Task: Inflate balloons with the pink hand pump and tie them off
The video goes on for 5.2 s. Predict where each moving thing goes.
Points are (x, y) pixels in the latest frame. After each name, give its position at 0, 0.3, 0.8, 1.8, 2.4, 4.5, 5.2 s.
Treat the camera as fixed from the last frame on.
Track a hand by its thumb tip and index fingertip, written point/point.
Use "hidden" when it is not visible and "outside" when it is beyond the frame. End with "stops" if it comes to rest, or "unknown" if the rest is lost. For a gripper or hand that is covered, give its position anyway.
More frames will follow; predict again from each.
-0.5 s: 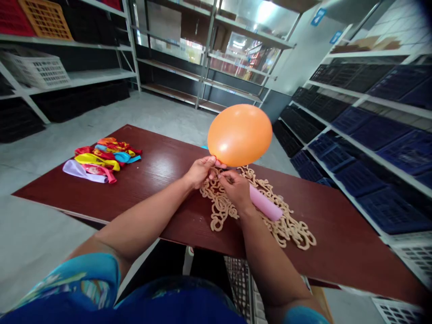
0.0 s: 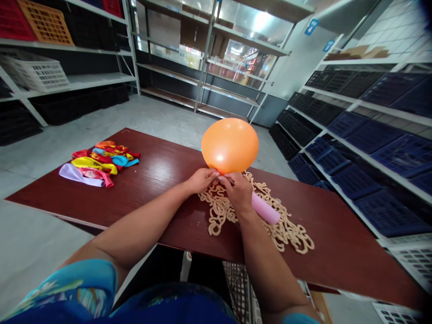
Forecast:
inflated orange balloon: (230, 145) (236, 147) (235, 145) (239, 126) (219, 139) (217, 138) (206, 143)
piece of beige string: (222, 177) (222, 173) (186, 164) (211, 169) (210, 168) (211, 169) (216, 176)
left hand: (220, 173)/(216, 183) (217, 169)/(216, 176) (210, 164)/(207, 169) (210, 163)/(206, 166) (209, 163)/(210, 172) (212, 164)/(211, 173) (219, 174)/(213, 180)
right hand: (222, 177)/(223, 178) (230, 171)/(228, 170) (217, 162)/(206, 163) unknown

